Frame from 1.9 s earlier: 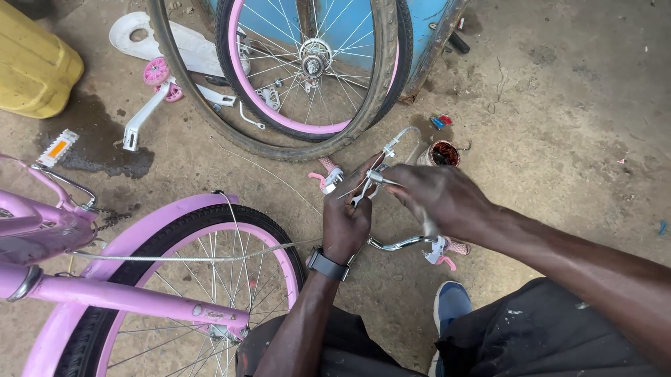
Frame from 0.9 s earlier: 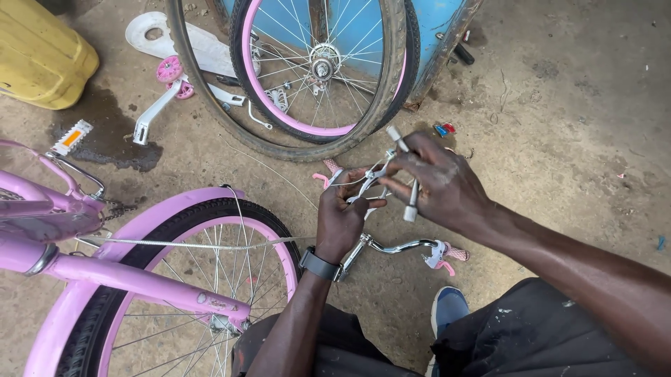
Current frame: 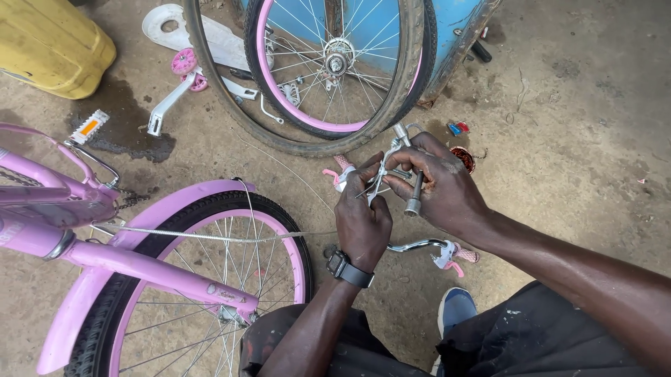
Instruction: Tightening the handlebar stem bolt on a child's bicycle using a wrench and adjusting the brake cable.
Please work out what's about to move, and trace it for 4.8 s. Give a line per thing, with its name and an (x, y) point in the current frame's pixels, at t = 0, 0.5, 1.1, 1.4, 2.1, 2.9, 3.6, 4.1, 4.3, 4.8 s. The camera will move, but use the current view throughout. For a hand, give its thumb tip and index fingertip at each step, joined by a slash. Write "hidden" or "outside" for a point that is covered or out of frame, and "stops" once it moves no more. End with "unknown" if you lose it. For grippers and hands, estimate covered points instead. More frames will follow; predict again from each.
Y-shaped socket wrench: (415, 171) (418, 172) (417, 158) (421, 142) (436, 136) (445, 117) (471, 238) (469, 287) (441, 223) (427, 203)
white brake caliper: (377, 180) (377, 177) (376, 182) (372, 177) (364, 181) (301, 177) (309, 206) (300, 197) stops
chrome handlebar with pink grips: (394, 248) (394, 248) (394, 248) (394, 248) (394, 248) (394, 248) (388, 237) (385, 241) (386, 243) (376, 250)
white brake cable: hidden hidden (402, 198) (412, 199) (425, 185) (427, 197) (418, 257) (449, 300) (471, 284) (471, 284)
left hand: (370, 197)/(377, 167) (368, 195)/(378, 181) (371, 203)/(362, 159) (365, 201)/(341, 146) (356, 199)/(339, 150) (300, 180)/(289, 164) (353, 191)/(342, 178) (353, 194)/(346, 187) (354, 198)/(349, 190) (348, 211)/(347, 201)
right hand: (388, 176)/(388, 165) (389, 181)/(386, 167) (393, 154)/(396, 152) (398, 166)/(391, 139) (416, 133)/(405, 129) (423, 124)/(417, 130) (443, 250)/(439, 252) (473, 299)/(451, 307) (440, 227)/(429, 234) (351, 222)/(352, 221)

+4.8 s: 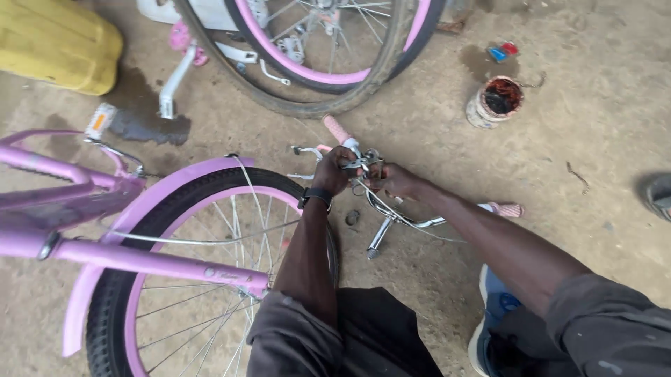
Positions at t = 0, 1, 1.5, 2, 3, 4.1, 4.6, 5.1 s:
Y-shaped socket wrench: (436, 154) (353, 86) hidden hidden (276, 33) (631, 87) (483, 114) (477, 114)
chrome handlebar with pink grips: (390, 213) (354, 130) (373, 62) (359, 98) (340, 145) stops
flat metal bracket with ring hole: (356, 165) (313, 138) (317, 235) outside (187, 98) (473, 100) (351, 89) (400, 125)
left hand: (357, 172)/(355, 160) (319, 148)/(317, 127) (310, 247)/(325, 229) outside (135, 152)/(131, 113) (434, 191)/(431, 182) (289, 111)/(326, 120) (346, 145)/(365, 130)
right hand: (364, 183)/(367, 182) (301, 82)/(304, 72) outside unknown

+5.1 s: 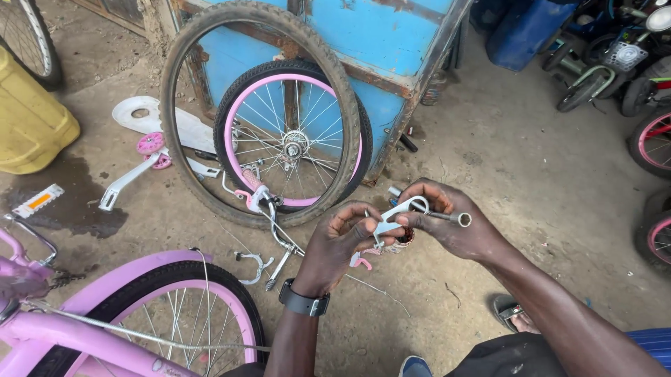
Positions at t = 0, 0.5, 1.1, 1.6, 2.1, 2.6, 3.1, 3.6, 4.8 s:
Y-shaped socket wrench: (432, 214) (421, 217) (400, 211) (363, 214) (314, 298) (285, 284) (147, 209) outside outside
flat metal bracket with ring hole: (396, 215) (392, 207) (374, 198) (301, 197) outside outside outside outside outside
pink child's bicycle: (58, 330) (58, 330) (58, 330) (58, 330) (58, 330) (58, 330) (58, 330) (58, 330) (37, 314)
left hand: (372, 221)/(376, 216) (377, 214)/(381, 208) (356, 205)/(359, 205) (288, 214)/(296, 209) outside outside outside outside outside
right hand: (396, 219)/(395, 202) (398, 212)/(392, 201) (375, 205)/(384, 203) (332, 198)/(310, 187) (317, 295)/(311, 302) (281, 283)/(275, 285) (132, 207)/(129, 214) outside outside

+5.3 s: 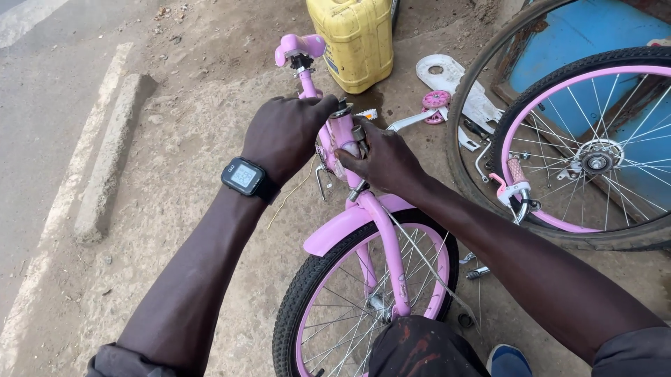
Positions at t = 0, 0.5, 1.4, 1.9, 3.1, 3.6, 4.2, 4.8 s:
Y-shaped socket wrench: (362, 157) (359, 156) (412, 148) hidden (370, 169) (383, 145) (385, 136) (417, 209)
flat metal bracket with ring hole: (338, 109) (328, 111) (400, 89) hidden (324, 112) stops
pink child's bicycle: (367, 199) (365, 199) (404, 182) (386, 176) (372, 194) (368, 195) (367, 193) (364, 197)
left hand: (312, 118)/(329, 110) (309, 127)/(324, 110) (385, 99)/(401, 89) (366, 87)/(369, 76) (321, 126)/(308, 91) (321, 124)/(299, 91) (325, 184)/(314, 170) (334, 274)/(322, 271)
right hand: (341, 151)/(351, 121) (335, 150)/(347, 123) (385, 142)/(403, 121) (359, 143)/(372, 108) (341, 161)/(354, 131) (349, 136)/(351, 100) (351, 129)/(345, 99) (389, 198)/(394, 204)

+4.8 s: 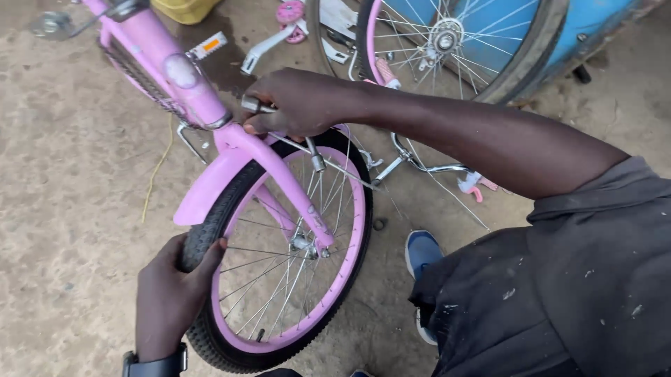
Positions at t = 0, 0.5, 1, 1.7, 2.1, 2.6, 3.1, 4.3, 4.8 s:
Y-shaped socket wrench: (288, 128) (429, 138) (459, 152) (438, 113) outside (342, 15) outside (353, 10) outside
pink child's bicycle: (236, 141) (241, 83) stops
loose worn bicycle tyre: (435, 16) (435, 16) (435, 16) (441, 14) outside (303, 15) (295, 5) (284, 2) (435, 5)
spare wheel with pink rim: (446, 38) (446, 38) (446, 38) (446, 38) (446, 38) (446, 38) (428, 23) (373, 63) (444, 47)
left hand: (222, 241)/(209, 244) (285, 225)/(291, 220) (444, 166)/(432, 148) (429, 122)/(439, 130) (446, 17)/(426, 10) (404, 33)/(371, 39) (425, 13)/(400, 11) (421, 46)/(368, 25) outside
right hand: (250, 124)/(258, 130) (421, 122)/(411, 123) (460, 140)/(447, 143) (501, 88)/(476, 84) (427, 81)/(435, 62) (516, 73)/(530, 65) (474, 46)/(505, 29) (409, 70)/(404, 71) (551, 28)/(540, 52)

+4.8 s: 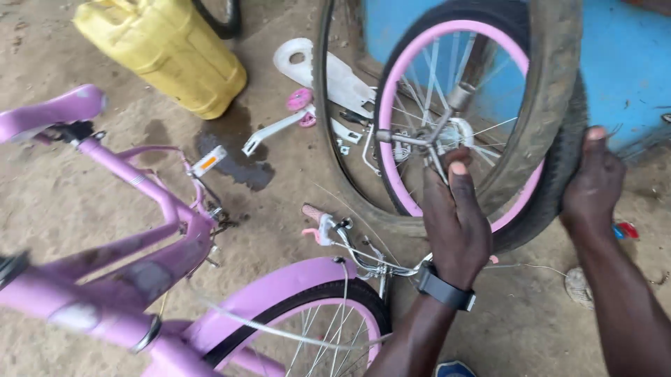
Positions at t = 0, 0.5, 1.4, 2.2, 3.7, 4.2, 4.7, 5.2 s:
Y-shaped socket wrench: (432, 141) outside outside outside outside outside outside outside
flat metal bracket with ring hole: hidden outside outside outside outside (4, 309) outside outside
pink child's bicycle: (168, 330) (168, 330) (160, 338) (104, 338) outside outside outside outside
loose worn bicycle tyre: (446, 89) (422, 72) stops
spare wheel with pink rim: (461, 134) (443, 135) stops
left hand: (455, 171)/(466, 156) outside outside outside outside outside outside outside
right hand: (598, 134)/(586, 164) (394, 243)/(381, 244) (21, 358)/(63, 317) outside/(26, 311) outside outside outside outside

